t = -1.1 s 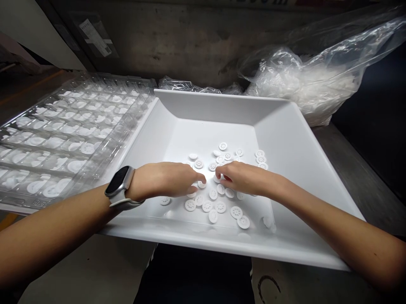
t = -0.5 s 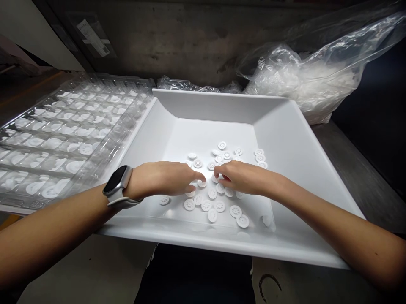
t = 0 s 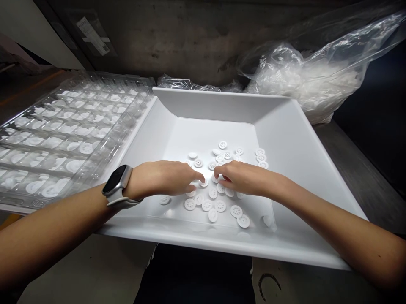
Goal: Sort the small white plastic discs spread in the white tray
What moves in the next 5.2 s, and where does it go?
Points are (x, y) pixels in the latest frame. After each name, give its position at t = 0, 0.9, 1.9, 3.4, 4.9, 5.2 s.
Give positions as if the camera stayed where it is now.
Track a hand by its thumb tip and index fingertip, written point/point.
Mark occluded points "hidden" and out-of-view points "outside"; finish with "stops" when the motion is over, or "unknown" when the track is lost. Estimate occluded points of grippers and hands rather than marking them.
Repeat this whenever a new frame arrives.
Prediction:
right hand: (220, 184)/(222, 182) (220, 184)/(220, 184) (219, 185)/(221, 185) (219, 182)/(219, 181) (222, 187)/(229, 188) (221, 191)/(229, 191)

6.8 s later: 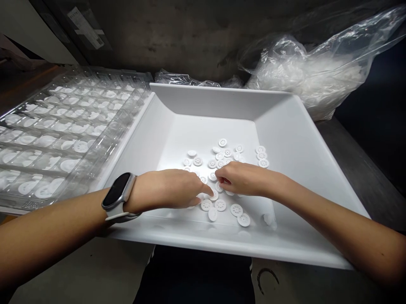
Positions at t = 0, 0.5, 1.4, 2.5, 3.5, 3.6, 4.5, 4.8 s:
left hand: (201, 199)/(216, 197) (199, 201)/(216, 198) (198, 201)/(215, 197) (201, 192)/(213, 186) stops
right hand: (219, 186)/(230, 188) (219, 185)/(219, 184) (220, 184)/(231, 186) (221, 178)/(228, 181) (226, 178)/(231, 178) (227, 178)/(231, 177) (225, 175)/(230, 174) (226, 173)/(231, 173)

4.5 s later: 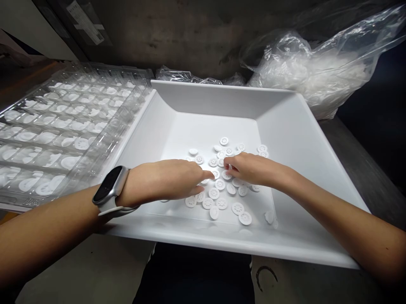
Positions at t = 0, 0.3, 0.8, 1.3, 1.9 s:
right hand: (226, 174)/(232, 173) (227, 172)/(232, 172) (232, 174)/(232, 169) (235, 170)/(238, 168) (236, 181)/(241, 181)

